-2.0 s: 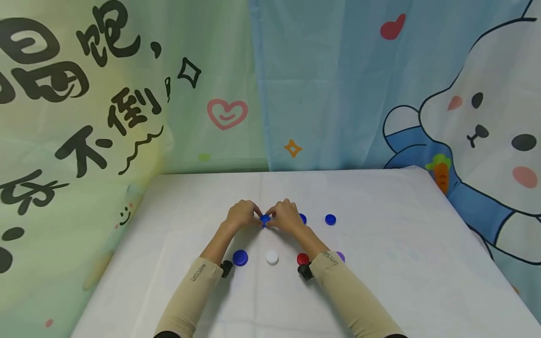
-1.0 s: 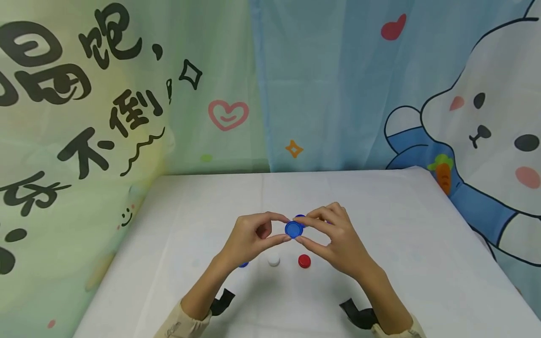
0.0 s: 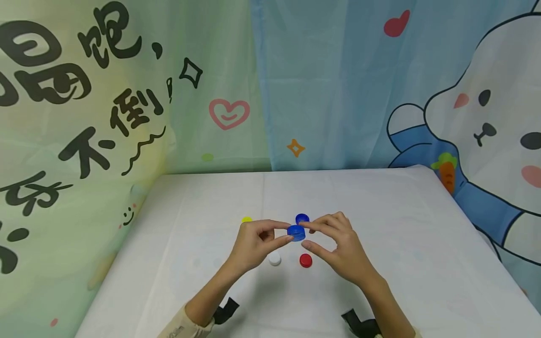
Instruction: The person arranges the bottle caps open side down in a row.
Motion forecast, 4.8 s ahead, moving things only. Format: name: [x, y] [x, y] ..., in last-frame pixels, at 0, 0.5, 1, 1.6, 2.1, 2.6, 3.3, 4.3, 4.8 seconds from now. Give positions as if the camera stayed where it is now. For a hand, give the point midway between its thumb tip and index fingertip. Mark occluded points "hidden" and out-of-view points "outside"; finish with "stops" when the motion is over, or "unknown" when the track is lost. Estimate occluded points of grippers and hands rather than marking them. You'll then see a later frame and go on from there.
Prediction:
small light blue bottle cap: [296, 233] [298, 237] [296, 229] [275, 213] [275, 221] stops
left hand: [298, 232] [300, 235] [297, 227] [280, 212] [279, 221] [288, 212] [305, 216] [310, 223] [306, 225]
right hand: [308, 233] [308, 232] [305, 226] [283, 212] [282, 221] [297, 209] [310, 217] [316, 223] [316, 225]

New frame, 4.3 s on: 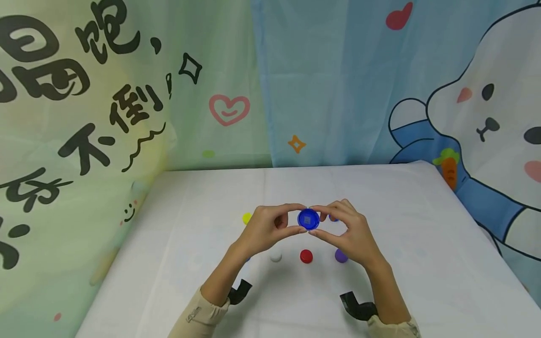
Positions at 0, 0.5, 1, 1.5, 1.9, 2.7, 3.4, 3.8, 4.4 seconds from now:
left hand: [310, 219] [307, 222] [306, 223] [307, 224] [307, 225] [310, 216] [311, 211] [309, 219] [329, 211]
right hand: [317, 220] [316, 222] [315, 222] [320, 223] [318, 224] [320, 216] [316, 213] [315, 221] [335, 203]

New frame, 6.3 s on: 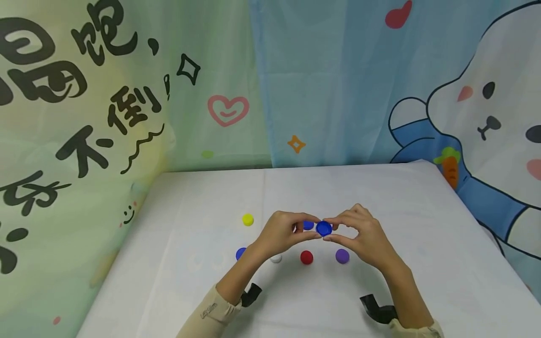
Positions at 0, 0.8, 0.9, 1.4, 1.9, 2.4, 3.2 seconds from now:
small dark blue bottle cap: [324, 228] [321, 229] [321, 228] [319, 223] [319, 228] [323, 225] [339, 215]
left hand: [324, 227] [322, 229] [322, 228] [320, 223] [321, 228] [323, 223] [342, 213]
right hand: [331, 229] [328, 230] [327, 229] [330, 225] [329, 225] [331, 223] [346, 215]

